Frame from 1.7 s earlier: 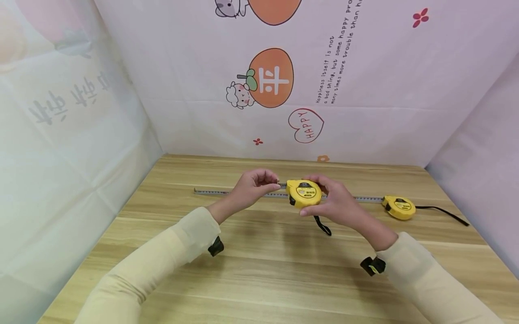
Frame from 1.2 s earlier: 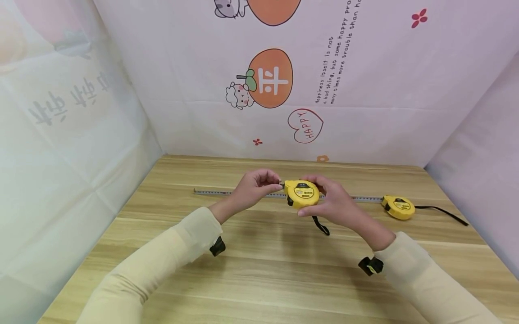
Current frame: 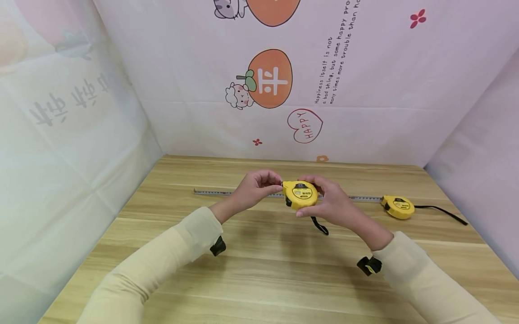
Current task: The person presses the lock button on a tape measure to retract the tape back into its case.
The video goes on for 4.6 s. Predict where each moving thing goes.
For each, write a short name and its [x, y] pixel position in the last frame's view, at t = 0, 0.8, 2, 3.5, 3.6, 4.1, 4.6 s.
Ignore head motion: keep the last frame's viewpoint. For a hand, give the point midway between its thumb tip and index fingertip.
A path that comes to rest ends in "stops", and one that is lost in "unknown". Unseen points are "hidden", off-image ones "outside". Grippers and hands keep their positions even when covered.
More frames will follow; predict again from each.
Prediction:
yellow tape measure with black strap: [301, 193] [300, 193] [296, 199] [292, 211] [292, 212] [291, 217] [289, 221]
left hand: [287, 187] [287, 187] [292, 201] [289, 213] [289, 213] [288, 218] [288, 224]
right hand: [302, 198] [301, 198] [298, 203] [294, 215] [294, 215] [294, 219] [294, 223]

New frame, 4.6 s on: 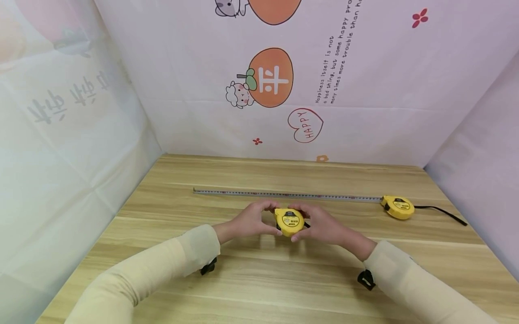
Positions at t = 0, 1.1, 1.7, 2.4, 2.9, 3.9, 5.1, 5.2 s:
yellow tape measure with black strap: [289, 221] [288, 227] [287, 231] stops
right hand: [294, 223] [292, 230] [291, 231] [289, 233] [290, 232] [292, 227] [335, 199] [340, 197]

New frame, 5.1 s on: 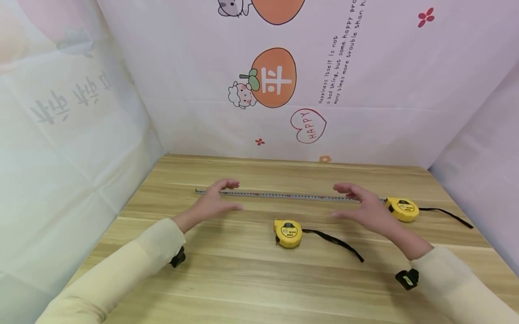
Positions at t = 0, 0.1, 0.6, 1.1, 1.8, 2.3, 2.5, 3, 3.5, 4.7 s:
left hand: [247, 195] [242, 193] [224, 185] [213, 184] [207, 188] [208, 191] [208, 192] [206, 192] [203, 192] [203, 189]
right hand: [338, 200] [344, 199] [370, 193] [386, 192] [395, 198] [397, 203] [398, 204] stops

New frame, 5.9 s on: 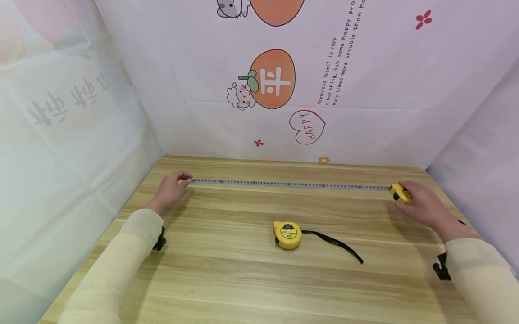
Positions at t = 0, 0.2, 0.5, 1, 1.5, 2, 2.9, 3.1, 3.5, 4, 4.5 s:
yellow tape measure with black strap: [401, 194] [403, 192] [409, 189] [415, 186] [417, 184] [420, 180] [420, 181] [419, 182] [417, 181] stops
left hand: [196, 178] [194, 176] [193, 173] [191, 166] [187, 162] [183, 160] [182, 159] [183, 160] stops
right hand: [403, 194] [404, 192] [408, 188] [413, 185] [415, 183] [416, 179] [412, 190] [412, 192] [410, 194] [411, 184] [410, 188]

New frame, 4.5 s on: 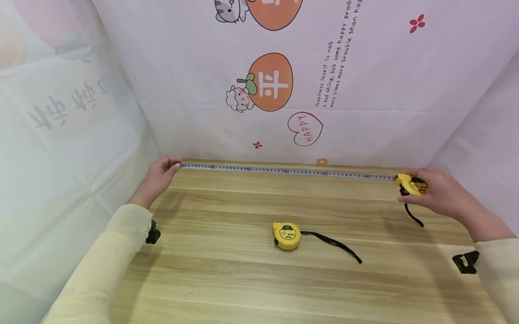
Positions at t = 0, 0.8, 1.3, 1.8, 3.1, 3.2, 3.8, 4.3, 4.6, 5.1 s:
yellow tape measure with black strap: [412, 185] [416, 184] [416, 182] [415, 180] [410, 183] [410, 183] [404, 184] [401, 183] [398, 184] [395, 184]
left hand: [185, 163] [184, 162] [184, 163] [185, 163] [193, 163] [193, 163] [196, 162] [201, 162] [204, 162] [209, 163]
right hand: [406, 189] [410, 185] [412, 181] [411, 178] [408, 182] [408, 183] [406, 184] [404, 183] [401, 183] [399, 184]

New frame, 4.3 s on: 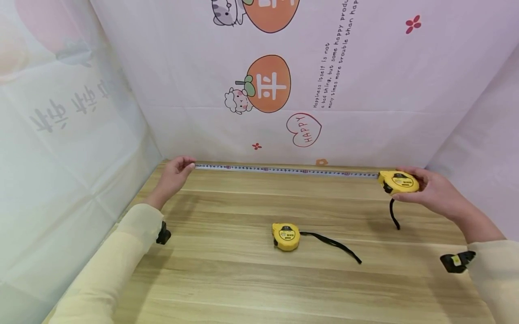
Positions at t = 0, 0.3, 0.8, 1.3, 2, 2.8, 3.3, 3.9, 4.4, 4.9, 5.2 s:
yellow tape measure with black strap: [399, 183] [396, 183] [393, 184] [391, 184] [384, 184] [374, 182] [373, 182] [373, 182] [370, 180] stops
left hand: [200, 163] [204, 164] [208, 165] [215, 166] [220, 167] [226, 166] [228, 167] [232, 167] stops
right hand: [402, 182] [399, 183] [397, 184] [396, 184] [388, 183] [379, 182] [377, 182] [377, 182] [374, 181] [372, 179] [371, 178]

